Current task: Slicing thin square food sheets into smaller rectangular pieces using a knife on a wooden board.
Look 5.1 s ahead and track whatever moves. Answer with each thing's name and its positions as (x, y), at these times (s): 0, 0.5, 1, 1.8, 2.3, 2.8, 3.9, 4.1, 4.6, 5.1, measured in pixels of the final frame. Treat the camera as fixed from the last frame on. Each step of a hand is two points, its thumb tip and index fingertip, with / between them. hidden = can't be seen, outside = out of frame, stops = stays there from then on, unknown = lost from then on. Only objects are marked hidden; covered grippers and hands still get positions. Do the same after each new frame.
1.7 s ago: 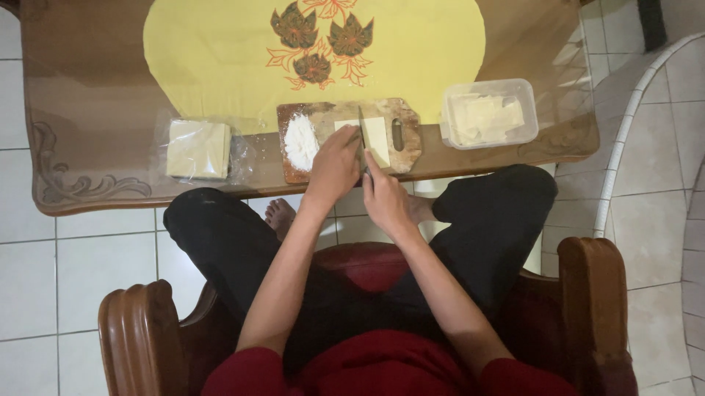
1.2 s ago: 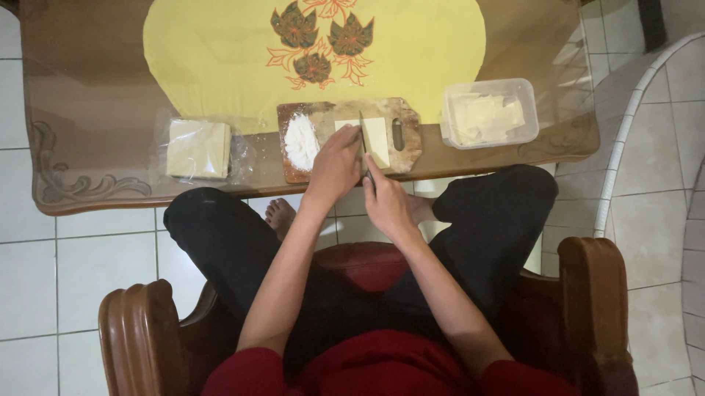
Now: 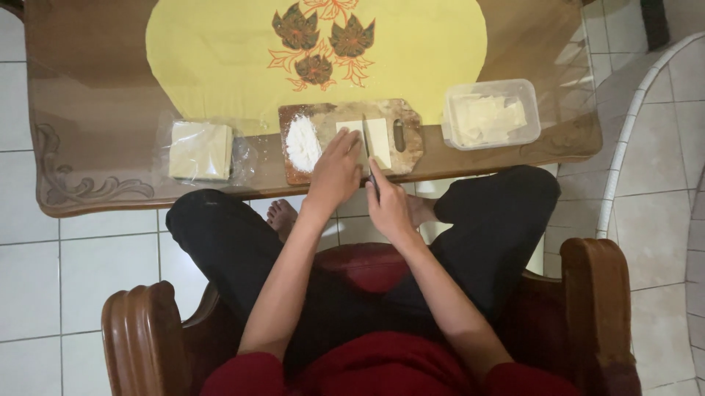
black-handled knife: (369, 162) (367, 161) (366, 153) (366, 158) (366, 162) (366, 163) (369, 171) (368, 172) (370, 177) (372, 185)
right hand: (369, 185)/(369, 158) (366, 186)/(368, 159) (365, 177)/(366, 152) (366, 185)/(367, 159) (367, 188)/(369, 161) (368, 194)/(368, 164) (368, 201)/(370, 172) (366, 202)/(368, 173) (368, 210)/(370, 178) (370, 217)/(372, 186)

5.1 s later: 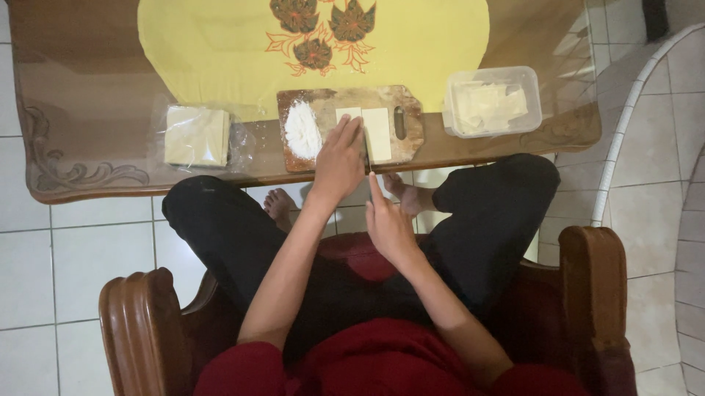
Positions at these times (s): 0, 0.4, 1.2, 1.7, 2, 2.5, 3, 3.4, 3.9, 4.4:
black-handled knife: (371, 174) (374, 180) (387, 149) (399, 163) (398, 164) (394, 160) (390, 159) (398, 159) stops
left hand: (360, 157)/(363, 129) (355, 154)/(362, 122) (345, 149)/(344, 118) (347, 146)/(343, 117) (346, 144)/(340, 119) (359, 132)/(347, 119) (367, 152)/(363, 118) (383, 157)/(368, 115) (360, 158)/(363, 121) (366, 157)/(373, 126)
right hand: (369, 206)/(371, 175) (373, 212)/(375, 181) (379, 168)/(386, 139) (395, 184)/(399, 154) (394, 183)/(397, 153) (391, 185)/(393, 153) (389, 183)/(389, 153) (395, 177)/(400, 149) stops

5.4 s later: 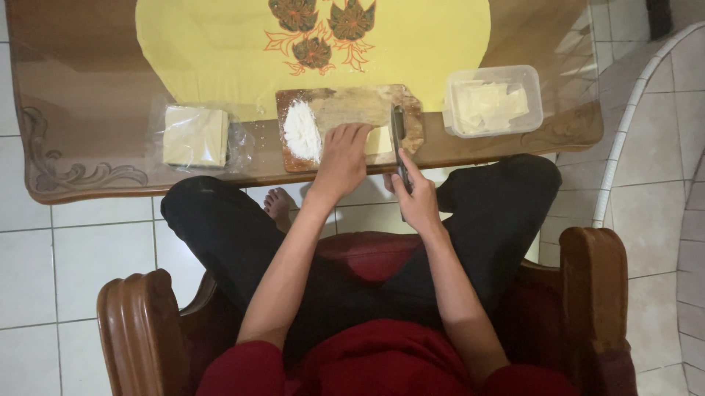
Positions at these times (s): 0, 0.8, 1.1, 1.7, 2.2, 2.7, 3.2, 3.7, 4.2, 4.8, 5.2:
black-handled knife: (399, 158) (396, 159) (397, 160) (396, 159) (396, 159) (396, 159) (386, 163) (372, 169) stops
left hand: (361, 157)/(373, 130) (359, 156)/(374, 133) (353, 157)/(362, 132) (347, 165)/(356, 143) (342, 165)/(355, 144) (341, 166)/(354, 144) (354, 170)/(366, 145) (359, 170)/(366, 147) (355, 169)/(364, 146) (358, 169)/(364, 144) (361, 165)/(365, 145)
right hand: (398, 179)/(399, 151) (392, 181)/(393, 152) (392, 181)/(394, 152) (392, 181)/(395, 152) (393, 181)/(396, 153) (392, 181)/(395, 152) (385, 186)/(385, 156) (371, 190)/(372, 162) stops

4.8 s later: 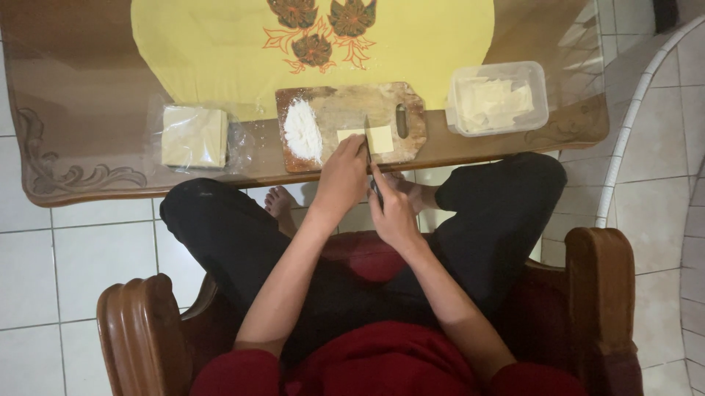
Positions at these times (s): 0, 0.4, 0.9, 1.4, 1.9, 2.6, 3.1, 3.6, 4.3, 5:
black-handled knife: (371, 169) (370, 167) (370, 167) (370, 165) (370, 163) (369, 161) (369, 151) (396, 140) (387, 155) (378, 159)
left hand: (359, 169)/(365, 144) (363, 165)/(366, 144) (360, 165)/(365, 146) (365, 164)/(365, 148) (365, 163)/(364, 148) (366, 162)/(365, 148) (360, 165)/(366, 149) (360, 166)/(365, 149) (357, 161)/(361, 124) (358, 138)/(357, 100)
right hand: (372, 194)/(372, 166) (375, 193)/(373, 166) (374, 195)/(372, 167) (373, 191)/(372, 167) (374, 192)/(370, 161) (374, 191)/(370, 162) (369, 175)/(367, 145) (390, 161)/(396, 129) (382, 176)/(383, 146) (377, 177)/(377, 151)

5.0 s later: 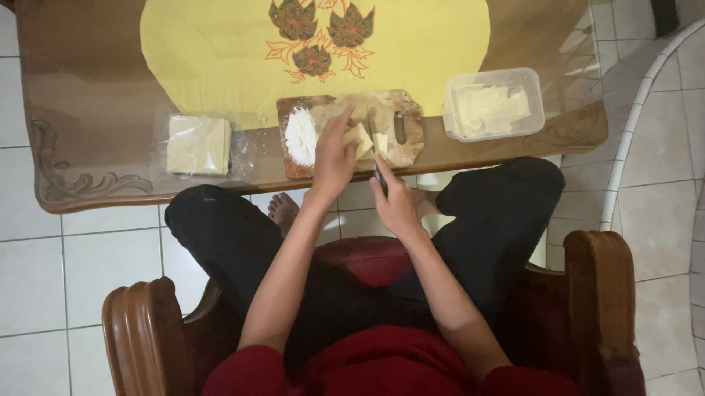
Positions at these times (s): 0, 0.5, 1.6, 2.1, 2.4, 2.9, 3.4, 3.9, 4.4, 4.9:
black-handled knife: (376, 163) (393, 164) (389, 160) (392, 158) (392, 156) (382, 158) (375, 163) (388, 159) (425, 152) (522, 111)
thin pale yellow food sheet: (363, 142) (371, 143) (371, 148) (372, 153) (369, 141) (369, 136) (366, 141) (367, 142) (368, 142) (360, 127)
left hand: (355, 143)/(354, 106) (365, 145)/(368, 111) (374, 169)/(373, 132) (378, 170)/(373, 145) (369, 160)/(383, 124) (361, 146)/(367, 113) (360, 147)/(369, 114) (357, 153)/(367, 115) (363, 154)/(372, 121) (353, 141)/(362, 124)
right hand: (374, 181)/(375, 155) (389, 181)/(392, 154) (385, 176)/(390, 150) (388, 173)/(394, 148) (387, 172)/(393, 146) (375, 178)/(381, 151) (371, 181)/(375, 153) (380, 178)/(388, 151) (406, 164)/(449, 135) (504, 125)/(508, 126)

